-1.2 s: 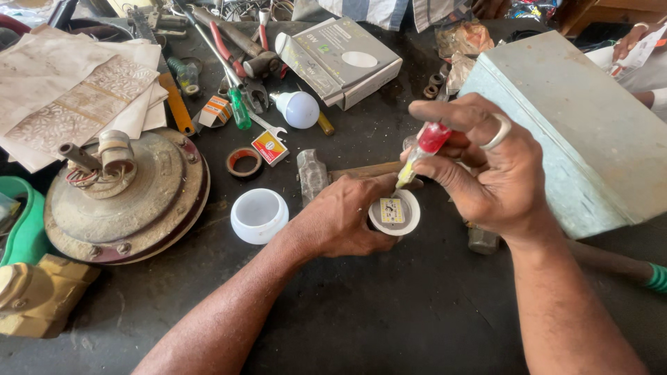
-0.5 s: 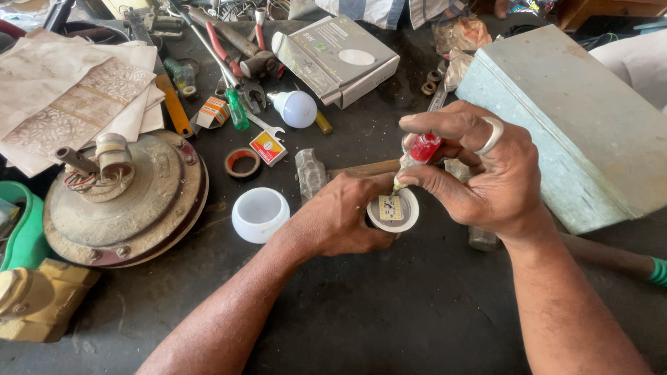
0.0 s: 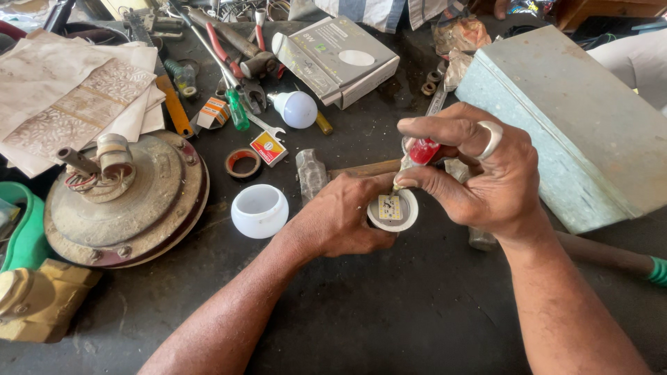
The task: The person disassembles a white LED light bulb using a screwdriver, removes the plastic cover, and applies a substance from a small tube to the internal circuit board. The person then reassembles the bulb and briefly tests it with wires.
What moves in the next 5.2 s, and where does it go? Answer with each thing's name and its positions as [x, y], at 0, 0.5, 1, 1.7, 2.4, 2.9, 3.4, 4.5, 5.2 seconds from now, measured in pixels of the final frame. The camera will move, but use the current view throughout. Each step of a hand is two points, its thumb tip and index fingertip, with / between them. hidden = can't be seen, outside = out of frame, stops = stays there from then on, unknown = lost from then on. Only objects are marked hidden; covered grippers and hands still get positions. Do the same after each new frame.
red-capped yellow tester screwdriver: [413, 162] [409, 164] [409, 168] [408, 172] [404, 171] [437, 151] [396, 176] [458, 150] [420, 166]
left hand: [388, 235]/[396, 195] [388, 231]/[392, 198] [388, 232]/[392, 199] [390, 235]/[395, 198] [388, 234]/[394, 195] [390, 234]/[401, 174] [391, 230]/[387, 164] [403, 236]/[407, 175] [397, 234]/[405, 201]
right hand: [398, 181]/[406, 134] [402, 179]/[405, 140] [399, 178]/[393, 145] [411, 163]/[409, 157] [417, 164]/[418, 151] [416, 162]/[413, 158] [404, 198]/[395, 182] [477, 128]/[472, 113] [410, 154]/[412, 131]

